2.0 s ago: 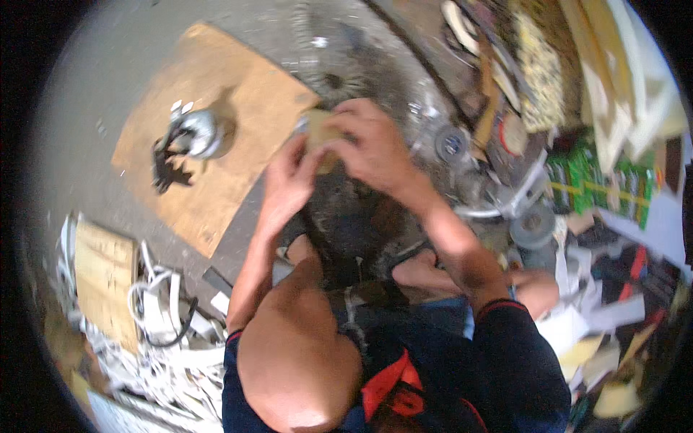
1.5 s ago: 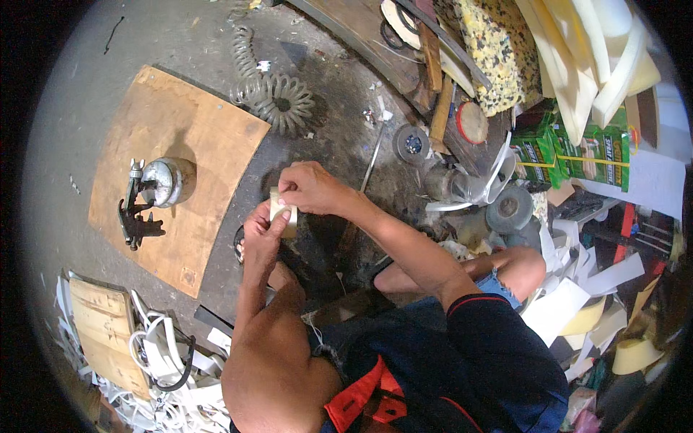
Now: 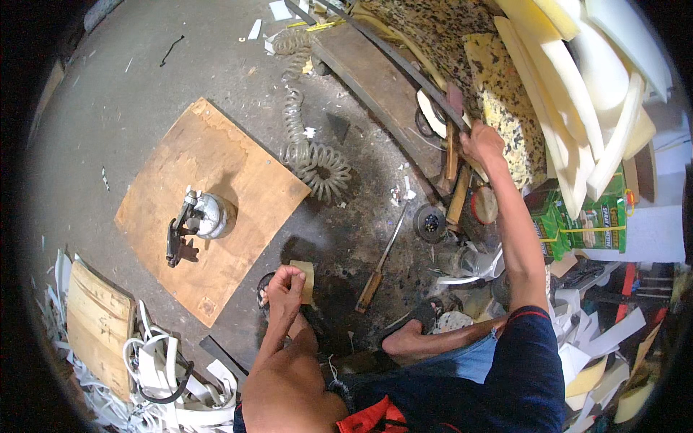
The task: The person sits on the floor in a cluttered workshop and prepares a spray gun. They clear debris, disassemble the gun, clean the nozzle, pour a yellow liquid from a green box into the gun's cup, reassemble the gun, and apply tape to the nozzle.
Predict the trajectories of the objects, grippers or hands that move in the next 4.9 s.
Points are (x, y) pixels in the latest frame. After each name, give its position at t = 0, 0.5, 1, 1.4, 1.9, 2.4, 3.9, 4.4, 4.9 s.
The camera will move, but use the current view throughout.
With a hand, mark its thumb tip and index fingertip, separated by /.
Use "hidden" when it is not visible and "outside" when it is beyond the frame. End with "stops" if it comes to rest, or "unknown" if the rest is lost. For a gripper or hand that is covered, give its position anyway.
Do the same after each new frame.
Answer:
roll of clear packing tape: (301, 281) (299, 281) (294, 284) (299, 280) (293, 281) (283, 271) (272, 276) (276, 272) (277, 270)
large black scissors: (427, 117) (427, 117) (427, 117) (422, 115) (414, 111) (400, 105) (334, 249) (325, 248) (327, 246)
long steel ruler: (401, 63) (396, 120) stops
wooden stick with maroon sanding pad: (453, 130) (454, 118) (463, 121) (456, 105) (446, 114) stops
left hand: (302, 274)/(300, 276) (302, 274)/(299, 277) (295, 274)/(294, 277) (297, 273)/(298, 276) (291, 273)/(292, 275) (281, 263)/(280, 266) (263, 251)/(264, 250) (270, 249)/(271, 245) (272, 248)/(275, 248)
right hand: (463, 135)/(476, 134) (438, 146)/(457, 141) (472, 143)/(478, 137) (450, 115)/(448, 102) (464, 82)/(454, 78) (437, 150)/(403, 126) (354, 264)/(344, 250) (342, 270)/(338, 248) (343, 268)/(344, 248)

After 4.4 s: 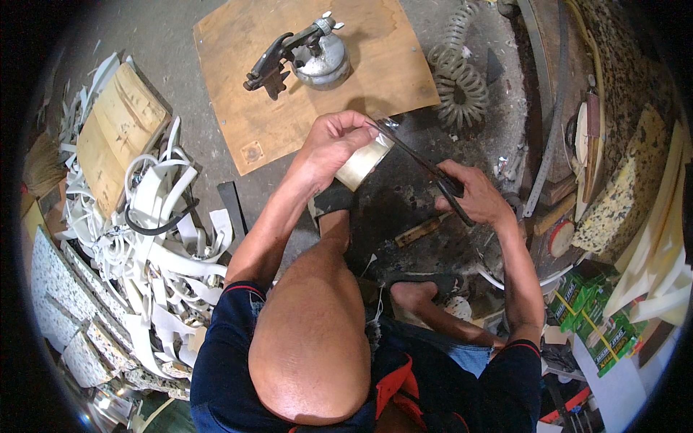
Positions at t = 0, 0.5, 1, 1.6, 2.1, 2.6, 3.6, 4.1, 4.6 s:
roll of clear packing tape: (364, 160) (366, 159) (361, 167) (372, 154) (356, 153) (358, 152) (409, 180) (476, 232) (538, 144)
large black scissors: (428, 169) (430, 168) (538, 167) (565, 89) stops
left hand: (374, 134)/(377, 130) (378, 134)/(380, 135) (368, 148)/(368, 148) (372, 142)/(373, 138) (354, 145)/(356, 140) (357, 162)/(363, 145) (403, 179)/(398, 170) (478, 159)/(418, 156) outside
right hand: (432, 203)/(438, 178) (434, 202)/(443, 182) (523, 160)/(532, 158) (562, 89)/(574, 95) (380, 155)/(386, 135) (374, 151)/(379, 137) (426, 187)/(428, 167) (437, 268)/(568, 221) (516, 169)/(588, 121)

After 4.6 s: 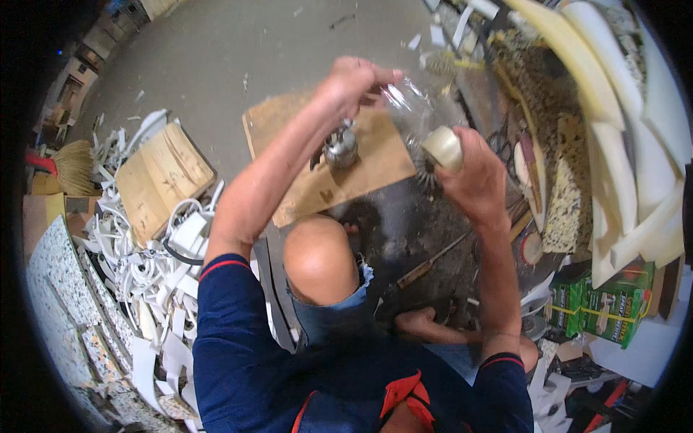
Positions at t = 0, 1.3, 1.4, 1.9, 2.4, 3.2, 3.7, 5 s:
roll of clear packing tape: (443, 148) (364, 163) (363, 163) (366, 163) (360, 169) (356, 177) stops
left hand: (401, 76)/(390, 84) (331, 111)/(325, 116) (330, 111)/(324, 115) (329, 112)/(326, 114) (329, 110)/(322, 114) (326, 118)/(321, 122) (328, 136)/(325, 141) (329, 147)/(324, 156)
right hand: (440, 164)/(457, 130) (368, 171)/(366, 148) (367, 172)/(365, 148) (368, 172)/(366, 148) (363, 169)/(361, 148) (360, 172)/(352, 149) stops

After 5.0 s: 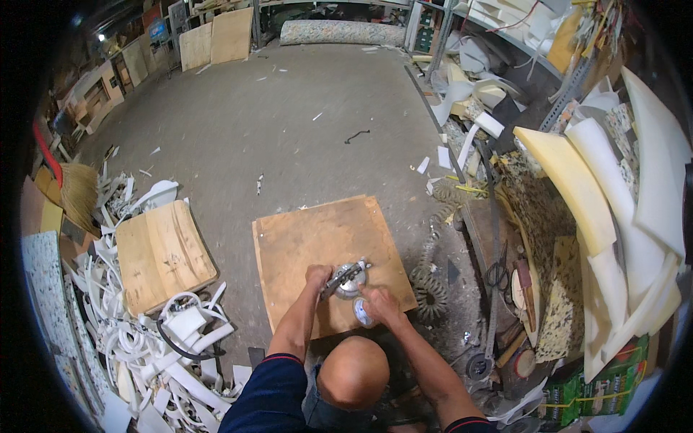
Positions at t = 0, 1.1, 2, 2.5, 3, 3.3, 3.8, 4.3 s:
left hand: (334, 270)/(328, 278) (333, 271)/(336, 282) (320, 258)/(323, 264) (326, 250)/(338, 259) (331, 270)/(330, 262) (336, 291)/(356, 261) (347, 281)/(361, 275) (344, 285)/(359, 275)

